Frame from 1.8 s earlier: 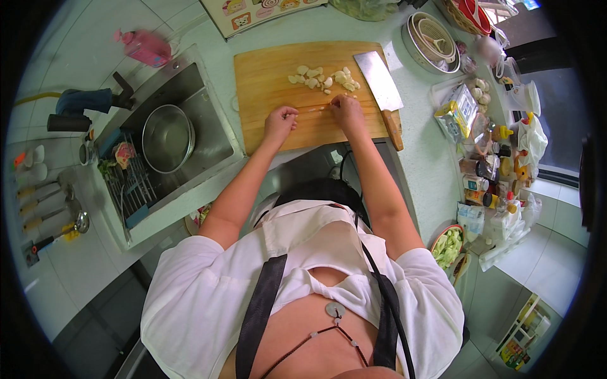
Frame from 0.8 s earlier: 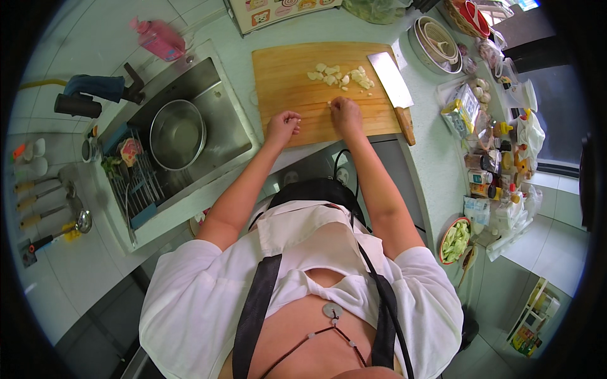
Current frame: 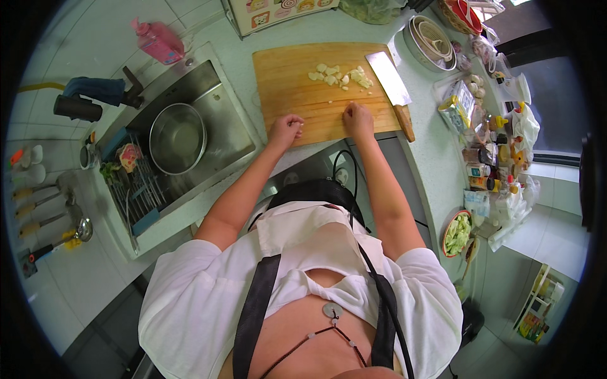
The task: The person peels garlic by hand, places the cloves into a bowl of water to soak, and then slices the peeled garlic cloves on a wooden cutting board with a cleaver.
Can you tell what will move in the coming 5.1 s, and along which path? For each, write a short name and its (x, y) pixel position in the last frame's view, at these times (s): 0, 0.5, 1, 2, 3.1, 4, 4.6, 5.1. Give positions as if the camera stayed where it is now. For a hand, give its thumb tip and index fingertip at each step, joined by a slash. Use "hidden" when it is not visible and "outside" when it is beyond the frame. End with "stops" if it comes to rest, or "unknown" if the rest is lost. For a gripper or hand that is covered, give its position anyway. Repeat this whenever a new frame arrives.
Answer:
bunch of garlic peel scraps: (347, 110) (360, 102) (353, 103) (345, 114) (351, 117) (351, 114) (293, 155) (234, 245)
left hand: (299, 122)/(303, 122) (295, 123)/(300, 123) (300, 124)/(303, 124) (298, 124)/(303, 124) (297, 125)/(301, 125) (297, 123)/(301, 124) (250, 160)/(256, 163) (211, 256)/(211, 257)
right hand: (347, 111)/(349, 111) (360, 102)/(361, 101) (353, 105)/(354, 103) (346, 124)/(348, 113) (348, 119)/(350, 118) (350, 111)/(351, 112) (292, 158)/(292, 157) (235, 249)/(234, 248)

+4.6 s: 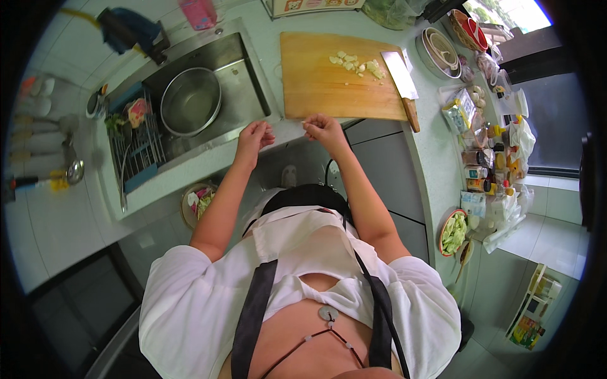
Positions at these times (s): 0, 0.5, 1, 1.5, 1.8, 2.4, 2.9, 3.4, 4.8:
bunch of garlic peel scraps: (305, 124) (229, 215) (196, 225) (203, 211) (199, 213) hidden hidden hidden hidden
left hand: (263, 123)/(268, 128) (202, 224)/(202, 226) (177, 228)/(179, 226) (188, 211)/(188, 208) (196, 212)/(194, 209) (180, 219)/(181, 214) (184, 154)/(185, 149) (200, 117)/(198, 104) (192, 125)/(194, 120)
right hand: (305, 125)/(305, 125) (230, 216)/(230, 215) (194, 223)/(196, 223) (202, 210)/(205, 211) (201, 217)/(202, 210) (188, 206)/(192, 208) (230, 110)/(231, 108) (219, 104)/(217, 96) (213, 112)/(214, 111)

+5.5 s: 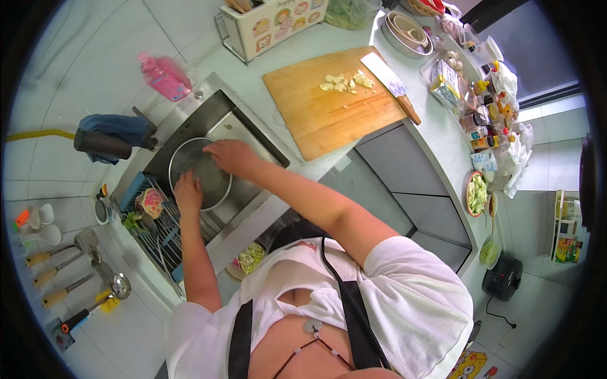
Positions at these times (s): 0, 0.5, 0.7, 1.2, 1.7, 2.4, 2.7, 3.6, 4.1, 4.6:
cleaver with wooden handle: (389, 82) (389, 82) (389, 82) (389, 82) (388, 84) (400, 76) (400, 84) (289, 110) (260, 147) (248, 151)
pile of sliced garlic: (346, 83) (346, 83) (346, 83) (348, 83) (362, 85) (370, 88) stops
left hand: (203, 188)/(194, 177) (271, 146)/(260, 139) (305, 126)/(295, 114) (344, 90)/(332, 75) (365, 95)/(354, 74) (362, 87)/(355, 79) (346, 105)/(343, 101) (250, 187)/(250, 183) (247, 232)/(244, 229) (205, 188)/(207, 185)
right hand: (228, 163)/(221, 156) (335, 114)/(329, 110) (374, 104)/(371, 97) (362, 83)/(359, 74) (399, 107)/(400, 93) (414, 90)/(409, 83) (419, 100)/(413, 94) (323, 113)/(310, 109) (288, 145)/(282, 147) (276, 150)/(271, 151)

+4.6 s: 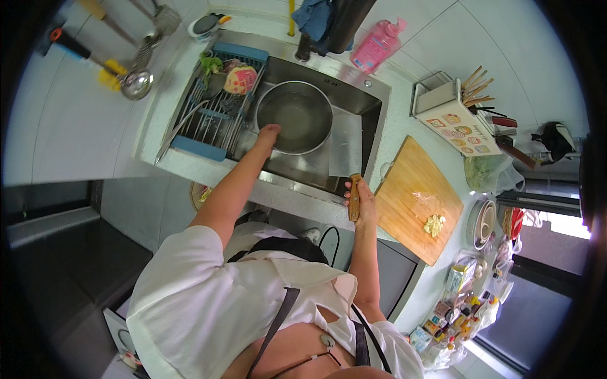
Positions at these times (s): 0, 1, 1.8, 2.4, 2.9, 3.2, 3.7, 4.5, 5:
left hand: (279, 126)/(281, 126) (310, 125)/(316, 124) (319, 128)/(318, 125) (337, 127)/(334, 127) (299, 124)/(299, 125) (282, 116)/(283, 117) (350, 147)/(355, 139) (322, 116)/(332, 125) (298, 119)/(300, 119)
right hand: (361, 183)/(356, 178) (358, 186)/(354, 180) (347, 192)/(353, 180) (344, 197)/(354, 181) (352, 189)/(355, 179) stops

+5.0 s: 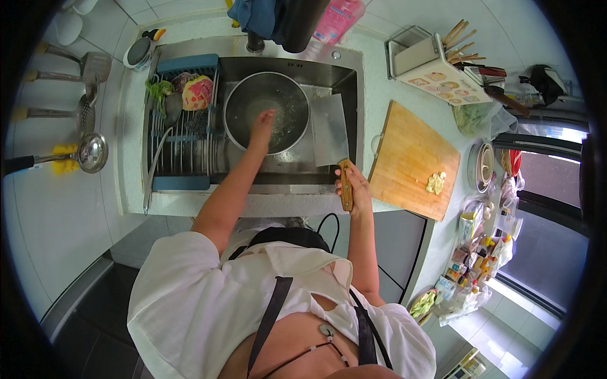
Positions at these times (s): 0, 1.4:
left hand: (270, 113)/(273, 111) (302, 116)/(310, 114)

